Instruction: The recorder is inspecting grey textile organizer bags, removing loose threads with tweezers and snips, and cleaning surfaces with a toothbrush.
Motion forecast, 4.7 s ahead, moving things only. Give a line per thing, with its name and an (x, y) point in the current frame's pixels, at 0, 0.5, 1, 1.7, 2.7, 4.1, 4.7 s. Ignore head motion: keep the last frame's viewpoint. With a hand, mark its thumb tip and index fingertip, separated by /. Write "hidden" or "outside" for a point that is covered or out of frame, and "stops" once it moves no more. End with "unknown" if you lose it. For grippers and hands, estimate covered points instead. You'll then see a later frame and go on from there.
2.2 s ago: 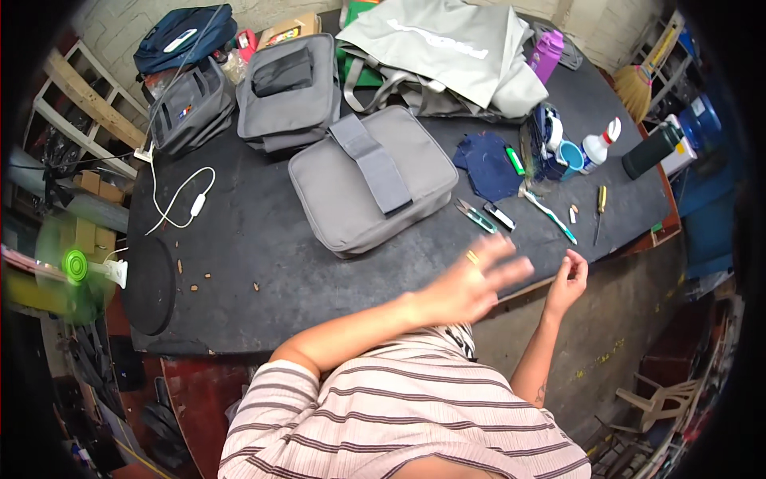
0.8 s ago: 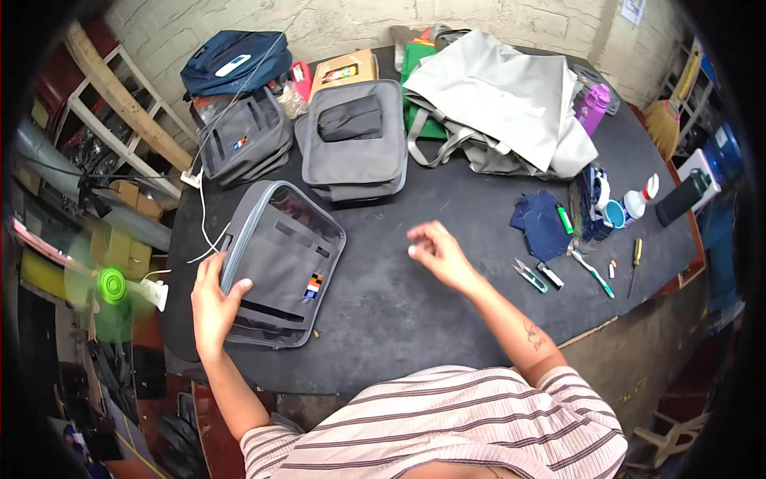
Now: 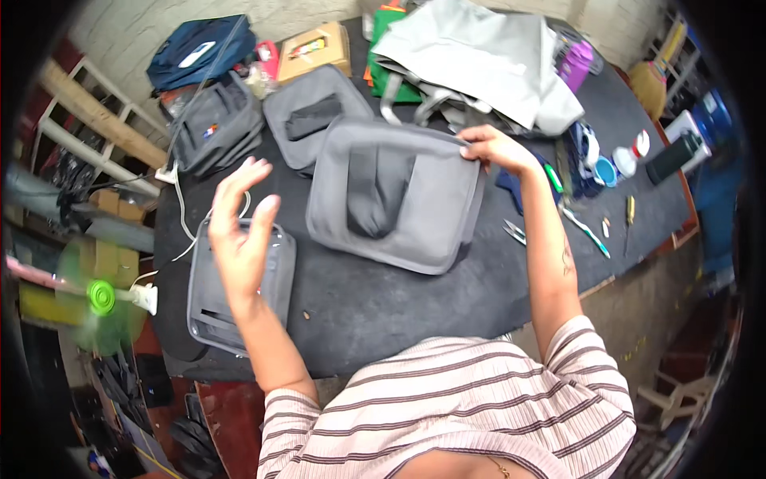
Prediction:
grey organizer bag with black pocket and clear front: (395, 194) (413, 246) (414, 255) (415, 260) (407, 216) (388, 219) (389, 220)
white and teal toothbrush: (585, 231) (584, 230) (478, 205) (431, 221) (566, 225) stops
green-handled thread snips: (517, 234) (517, 234) (517, 234) (517, 234) (518, 232) (469, 209) (465, 206)
left hand: (283, 201)/(274, 171) (363, 199)/(355, 184) (400, 195)/(383, 207) (400, 200)/(387, 213) (336, 203)/(332, 192) (434, 202)/(432, 200) (437, 206)/(437, 201)
right hand: (458, 154)/(448, 150) (570, 232)/(576, 221) (503, 223)/(483, 201) (442, 230)/(436, 221) (519, 240)/(525, 228) (466, 217)/(471, 202) (464, 211)/(465, 204)

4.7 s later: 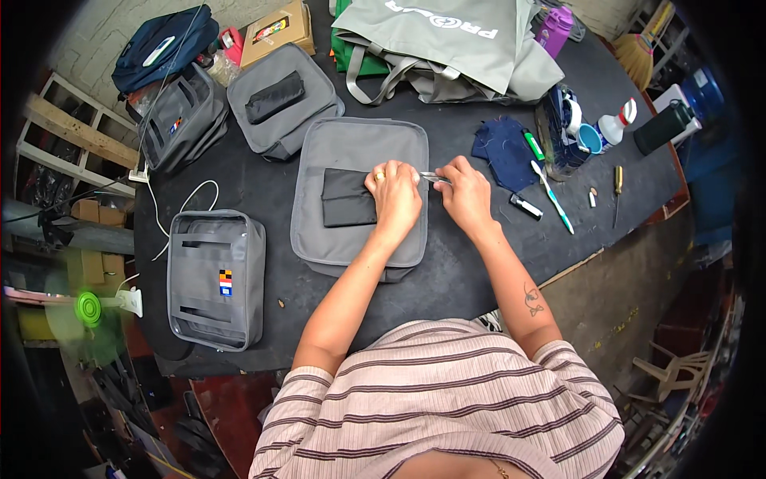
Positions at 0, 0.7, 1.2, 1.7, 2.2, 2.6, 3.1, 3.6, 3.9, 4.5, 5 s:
green-handled thread snips: (439, 178) (442, 176) (433, 184) (442, 201) (439, 195) (428, 216) (426, 240) (425, 236) (433, 220) (434, 192) (434, 194)
left hand: (411, 179)/(410, 175) (418, 172)/(413, 174) (410, 181)/(412, 181) (411, 178)/(410, 185) (401, 170)/(401, 175) (404, 229)/(407, 222) (404, 234)/(405, 228) (405, 234)/(406, 231) (404, 219)/(404, 215) (407, 192)/(402, 191) (393, 186)/(398, 180)
right hand: (440, 184)/(441, 176) (429, 182)/(435, 165) (437, 190)/(440, 183) (438, 209)/(443, 196) (437, 202)/(443, 191) (414, 235)/(418, 214) (429, 239)/(437, 231) (427, 242)/(433, 236) (428, 222)/(436, 210) (420, 201)/(419, 187) (431, 203)/(436, 186)

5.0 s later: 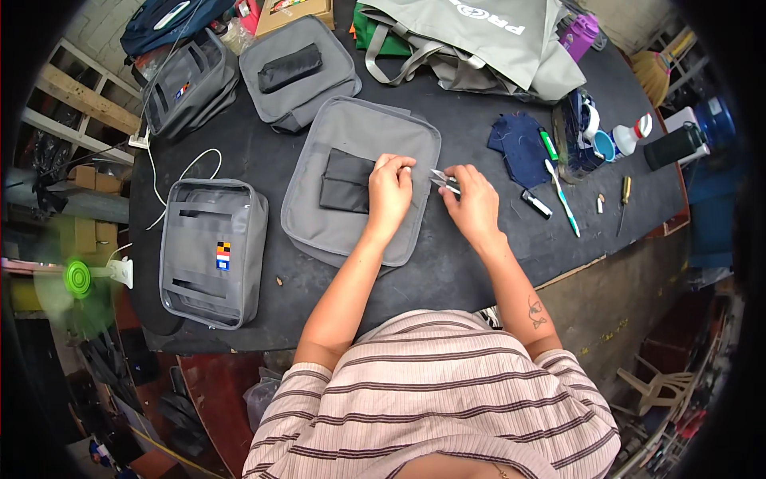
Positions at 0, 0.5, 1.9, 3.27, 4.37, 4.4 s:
grey organizer bag with black pocket and clear front: (360, 182) (358, 183) (364, 182) (398, 173) (381, 176) (381, 175)
green-handled thread snips: (446, 181) (440, 182) (462, 171) (482, 194) (463, 202) (464, 201)
left hand: (405, 169)/(411, 163) (406, 170)/(412, 164) (313, 136)/(286, 129) (336, 148)/(329, 135) (440, 163)/(442, 164) (443, 164)/(443, 165)
right hand: (443, 190)/(450, 173) (441, 189)/(444, 175) (444, 176)/(444, 174) (465, 194)/(462, 191) (445, 210)/(445, 203) (445, 210)/(446, 203)

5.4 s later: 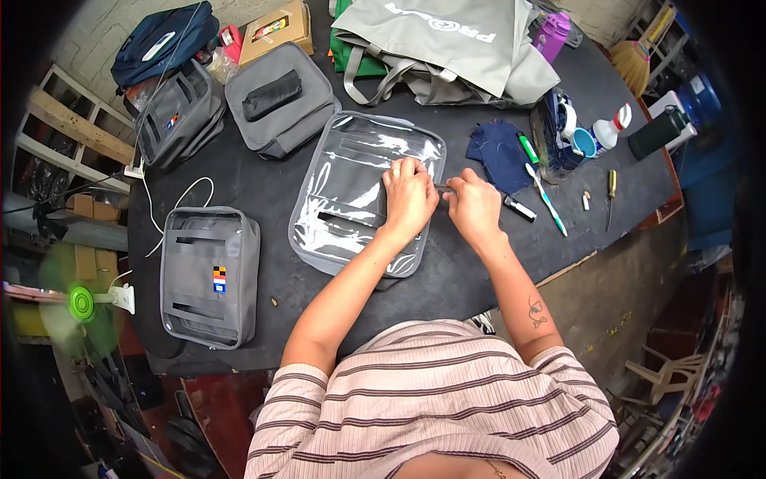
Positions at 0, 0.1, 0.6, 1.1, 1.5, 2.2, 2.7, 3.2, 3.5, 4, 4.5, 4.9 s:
grey organizer bag with black pocket and clear front: (367, 196) (368, 197) (368, 197) (367, 197) (364, 196) (355, 203) (355, 204) (360, 208) (359, 208) (361, 211) (375, 202) (388, 149)
green-handled thread snips: (445, 188) (445, 187) (451, 184) (445, 177) (457, 178) (444, 188) (442, 187) (457, 179) (456, 190) (452, 188) (464, 172) (471, 158)
left hand: (428, 187)/(426, 186) (428, 188)/(425, 187) (417, 183)/(421, 163) (416, 180)/(416, 158) (434, 185)/(431, 181) (417, 188)/(417, 186) (417, 184)/(415, 182) (385, 152)/(395, 166) (418, 248)/(401, 203) (401, 231)/(394, 220) (425, 248)/(422, 229) (376, 177)/(374, 154)
right hand: (449, 197)/(450, 187) (449, 196)/(451, 188) (453, 192)/(456, 187) (446, 189)/(449, 179) (439, 182)/(441, 176) (433, 194)/(435, 184) (442, 195)/(446, 187) (445, 184)/(446, 169) (447, 195)/(446, 184) (445, 178)/(448, 186) (456, 161)/(457, 168) (451, 169)/(457, 157)

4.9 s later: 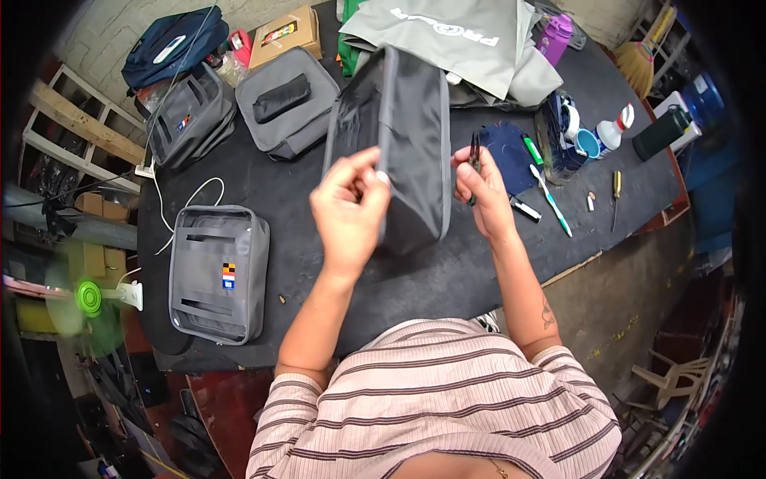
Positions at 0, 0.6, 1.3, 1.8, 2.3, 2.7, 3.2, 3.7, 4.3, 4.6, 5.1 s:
grey organizer bag with black pocket and clear front: (393, 150) (417, 143) (422, 150) (419, 150) (415, 151) (413, 154) (415, 153) (415, 150) (418, 152) (419, 156) (422, 161)
green-handled thread snips: (474, 158) (475, 122) (421, 115) (415, 128) (418, 117) (412, 134) (413, 133) (462, 117) (447, 96) (412, 85) (405, 94)
left hand: (381, 176)/(380, 154) (348, 131)/(352, 114) (377, 118)/(376, 124) (379, 120)/(378, 127) (382, 131)/(379, 127) (375, 126)/(376, 135) (378, 122)/(382, 132) (399, 88)/(389, 101) (381, 84)/(380, 89) (366, 94)/(371, 102) (366, 99)/(373, 106)
right hand: (455, 169)/(460, 157) (452, 146)/(459, 117) (420, 125)/(422, 105) (415, 135)/(419, 122) (413, 126)/(422, 116) (413, 139)/(420, 129) (414, 132)/(419, 119) (436, 138)/(451, 96) (436, 113)/(450, 83) (409, 99)/(408, 79) (400, 108)/(400, 89)

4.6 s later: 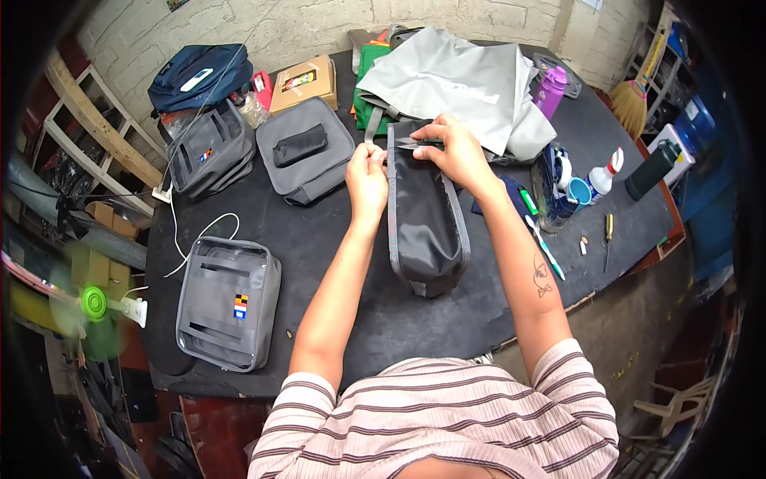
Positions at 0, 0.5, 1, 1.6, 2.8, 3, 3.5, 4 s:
grey organizer bag with black pocket and clear front: (425, 210) (427, 214) (422, 219) (423, 219) (423, 220) (425, 221) (418, 178) (411, 163)
green-handled thread snips: (421, 145) (415, 153) (414, 167) (423, 157) (417, 176) (418, 175) (454, 139) (458, 125)
left hand: (380, 151)/(384, 158) (380, 156)/(386, 163) (377, 155)/(382, 163) (390, 169)/(389, 164) (391, 172)/(389, 173) (382, 167)/(381, 170) (384, 167)/(358, 126) (397, 169)/(372, 116)
right hand: (418, 158)/(418, 138) (410, 166)/(410, 148) (413, 179)/(410, 161) (417, 168)/(421, 149) (418, 184)/(417, 169) (418, 180)/(419, 163) (431, 145)/(431, 131) (439, 146)/(458, 120)

